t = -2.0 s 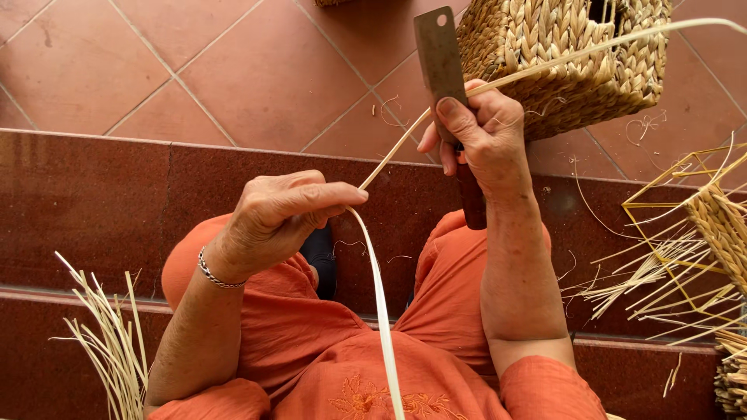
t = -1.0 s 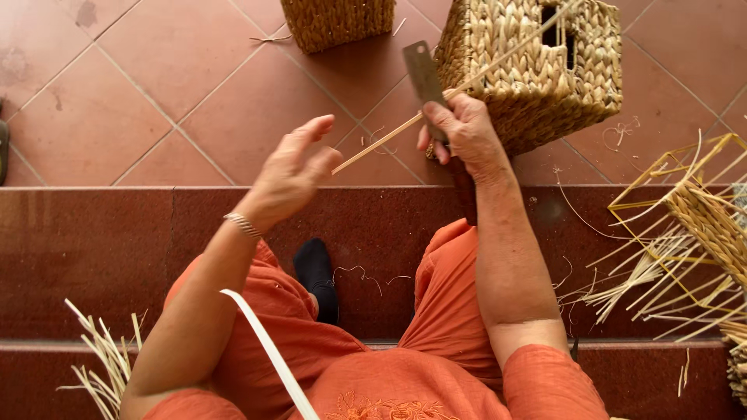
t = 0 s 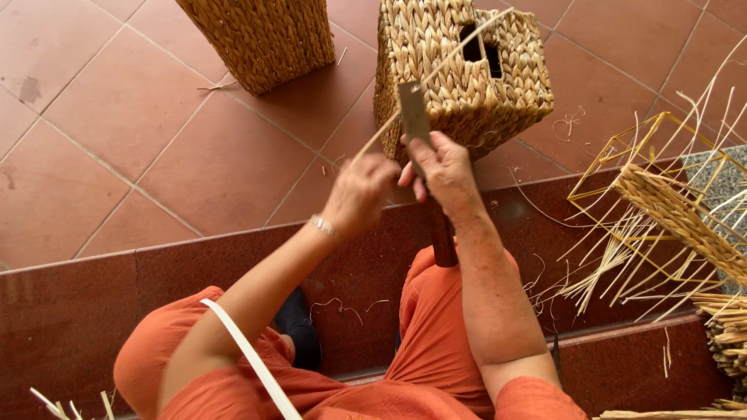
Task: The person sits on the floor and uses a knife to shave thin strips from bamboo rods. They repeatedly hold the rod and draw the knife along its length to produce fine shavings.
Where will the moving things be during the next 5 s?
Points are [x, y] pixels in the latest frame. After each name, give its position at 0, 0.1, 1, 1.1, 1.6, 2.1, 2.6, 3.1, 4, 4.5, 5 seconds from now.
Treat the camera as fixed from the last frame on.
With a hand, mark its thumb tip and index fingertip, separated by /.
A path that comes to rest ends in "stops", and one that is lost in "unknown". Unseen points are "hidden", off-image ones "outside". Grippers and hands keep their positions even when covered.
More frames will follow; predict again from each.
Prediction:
cleaver knife with dark wooden handle: [427, 169] [436, 166] [401, 171] [389, 173] [393, 153] [371, 183] [365, 201] [347, 205] stops
long pale bamboo strip: [259, 366] [259, 366] [37, 128] outside [286, 179] [196, 267] [189, 248] [202, 224] [203, 225] [199, 226] [194, 233]
left hand: [381, 183]/[399, 164] [388, 268]/[415, 232] outside [43, 176]/[40, 170] [271, 182]/[273, 198] [329, 183]/[321, 183] [320, 189]/[320, 192] [320, 193]/[316, 191] [319, 191]/[316, 190] [322, 189]/[317, 190] [320, 190]/[311, 192]
right hand: [416, 140]/[405, 145] [425, 133]/[413, 137] [385, 139]/[374, 148] [376, 141]/[363, 145] [372, 154]/[365, 147] [358, 170]/[344, 180] [356, 178]/[334, 167] [353, 196]/[325, 176] [364, 182]/[324, 180] [367, 180]/[324, 179] [362, 182]/[323, 181]

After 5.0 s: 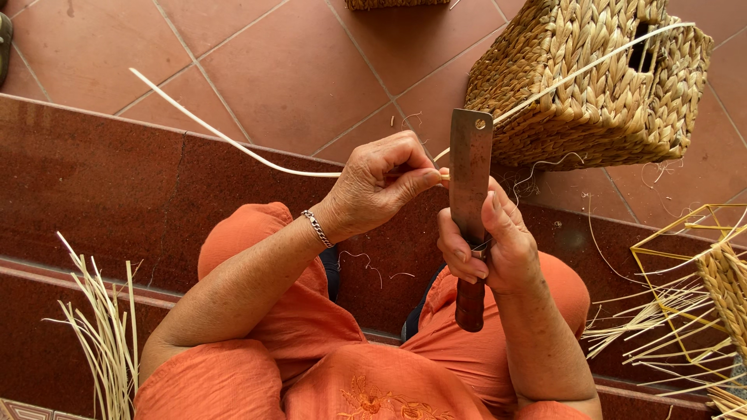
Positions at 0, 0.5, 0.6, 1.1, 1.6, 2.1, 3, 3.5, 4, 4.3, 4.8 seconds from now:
cleaver knife with dark wooden handle: [469, 213] [470, 215] [470, 215] [465, 216] [457, 207] [463, 212] [471, 209] [462, 206] [500, 201] [526, 194] [524, 204]
long pale bamboo strip: [274, 166] [278, 167] [290, 168] [293, 188] [297, 191] [297, 189] [289, 184] [302, 191] [269, 181] [259, 184] [296, 182]
left hand: [438, 178]/[425, 176] [441, 180]/[425, 177] [439, 178]/[426, 174] [437, 182]/[416, 183] [433, 179]/[422, 179] [432, 185]/[414, 187] [427, 184]/[419, 188] [429, 186]/[422, 186] [427, 183]/[421, 180] [428, 191]/[420, 188] [441, 219]/[432, 213]
right hand: [498, 193]/[447, 171] [499, 190]/[444, 168] [500, 189]/[443, 169] [496, 186]/[440, 173] [487, 183]/[442, 173] [495, 186]/[436, 174] [505, 184]/[436, 176] [495, 180]/[432, 178] [544, 190]/[463, 165] [505, 196]/[465, 179] [508, 205]/[471, 205]

